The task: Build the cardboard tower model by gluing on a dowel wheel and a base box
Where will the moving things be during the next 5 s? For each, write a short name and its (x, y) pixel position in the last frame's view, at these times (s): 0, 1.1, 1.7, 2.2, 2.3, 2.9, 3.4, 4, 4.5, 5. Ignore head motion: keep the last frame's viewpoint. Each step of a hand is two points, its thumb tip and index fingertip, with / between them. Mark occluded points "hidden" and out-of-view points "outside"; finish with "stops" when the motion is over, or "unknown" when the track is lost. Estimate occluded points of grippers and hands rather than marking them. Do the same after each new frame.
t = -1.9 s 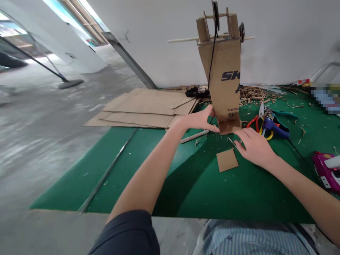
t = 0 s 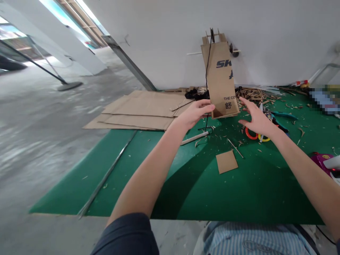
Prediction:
cardboard tower model: (220, 76) (224, 80) (223, 80) (222, 80) (222, 80) (217, 84) (214, 93) stops
left hand: (217, 107)/(217, 104) (219, 101)/(219, 107) (219, 104)/(219, 108) (219, 102)/(219, 108) (219, 102)/(219, 107) (219, 97)/(220, 104) (218, 94)/(220, 103) (229, 113)/(209, 96) (229, 111)/(209, 95) (218, 94)/(218, 95)
right hand: (240, 121)/(238, 97) (238, 118)/(234, 97) (237, 118)/(234, 100) (237, 117)/(234, 99) (237, 117)/(235, 99) (235, 114)/(237, 90) (226, 120)/(232, 118) (226, 125)/(227, 128) (240, 109)/(243, 100) (244, 109)/(235, 88)

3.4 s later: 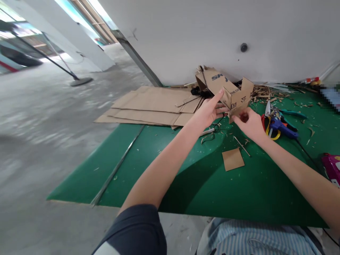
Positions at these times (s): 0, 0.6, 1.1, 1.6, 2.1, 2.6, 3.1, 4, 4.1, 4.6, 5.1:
cardboard tower model: (222, 89) (224, 88) (224, 88) (224, 89) (223, 87) (221, 62) (235, 45) (233, 59) (229, 62) (227, 69) (227, 69)
short thin wooden stick: (242, 146) (242, 146) (242, 146) (242, 146) (242, 146) (242, 146) (242, 146) (242, 146) (242, 146) (241, 142) (250, 131)
left hand: (226, 89)/(227, 99) (236, 109)/(216, 92) (237, 108)/(216, 91) (227, 89)/(226, 91) (234, 91)/(220, 90) (238, 101)/(223, 83) (232, 112)/(218, 76) (236, 117)/(229, 92) (235, 119)/(232, 100) (243, 125)/(237, 111) (233, 126)/(232, 116)
right hand: (234, 116)/(239, 115) (233, 122)/(234, 125) (248, 106)/(251, 96) (252, 106)/(244, 84) (254, 105)/(245, 86) (254, 111)/(246, 99) (259, 98)/(255, 87) (256, 105)/(259, 91) (251, 114)/(252, 107) (250, 148)/(249, 147) (257, 142)/(252, 140)

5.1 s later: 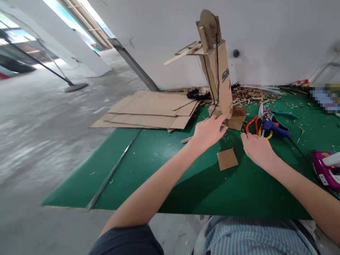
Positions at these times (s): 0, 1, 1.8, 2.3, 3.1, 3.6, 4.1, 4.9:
short thin wooden stick: (242, 132) (238, 137) (235, 130) (236, 130) (236, 129) (236, 129) (236, 128) hidden
left hand: (226, 127)/(225, 118) (235, 122)/(236, 125) (235, 123)/(239, 123) stops
right hand: (249, 142)/(245, 140) (240, 146)/(241, 148) (226, 143)/(232, 137) (226, 144)/(230, 136) (225, 144)/(230, 136) (224, 141)/(230, 136) (226, 139)/(230, 136) (227, 139)/(231, 135)

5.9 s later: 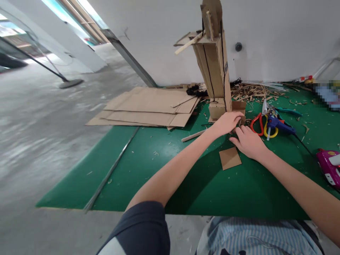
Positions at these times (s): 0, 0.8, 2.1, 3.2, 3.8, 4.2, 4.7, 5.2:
left hand: (239, 117)/(244, 116) (234, 115)/(242, 112) (202, 100)/(194, 98) (214, 115)/(212, 121) (237, 117)/(239, 117) (239, 116)/(240, 116) (237, 117)/(241, 118) (235, 116)/(239, 118)
right hand: (230, 138)/(234, 133) (234, 138)/(234, 131) (242, 127)/(241, 117) (244, 130)/(244, 127) (253, 122)/(255, 112) (258, 100)/(259, 96) (240, 141)/(234, 140) (237, 143)/(237, 138)

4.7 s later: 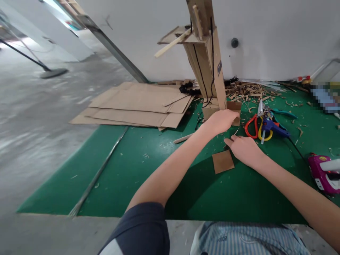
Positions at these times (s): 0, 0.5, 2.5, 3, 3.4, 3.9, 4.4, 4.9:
short thin wooden stick: (234, 135) (235, 136) hidden (240, 123) (239, 123) stops

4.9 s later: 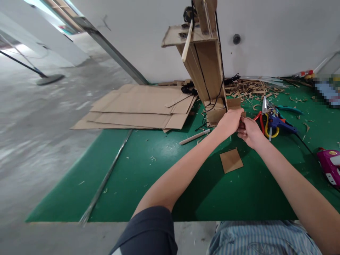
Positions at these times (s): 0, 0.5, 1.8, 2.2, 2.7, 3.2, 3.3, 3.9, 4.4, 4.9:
cardboard tower model: (209, 67) (209, 65) (208, 65) (209, 64) (212, 63) (212, 63) (212, 62) (216, 68) (212, 69) (216, 71)
short thin wooden stick: (243, 119) (241, 126) (242, 116) (242, 116) (242, 113) (241, 115) (242, 115) (236, 121) (239, 119) (238, 123)
left hand: (240, 117)/(244, 118) (235, 118)/(244, 119) (236, 119)/(242, 122) (235, 119)/(241, 122) (235, 119)/(242, 122) (236, 119)/(241, 123) (235, 119)/(241, 123) (223, 127)/(229, 129) (235, 120)/(236, 125) (236, 126)/(240, 130)
right hand: (239, 118)/(242, 121) (239, 138)/(239, 112) (236, 131)/(240, 118) (237, 129)/(243, 119) (236, 124)/(242, 118) (235, 121)/(243, 118) (235, 121)/(243, 118) (246, 120)/(243, 112) (243, 121)/(240, 123) (245, 124)/(243, 123)

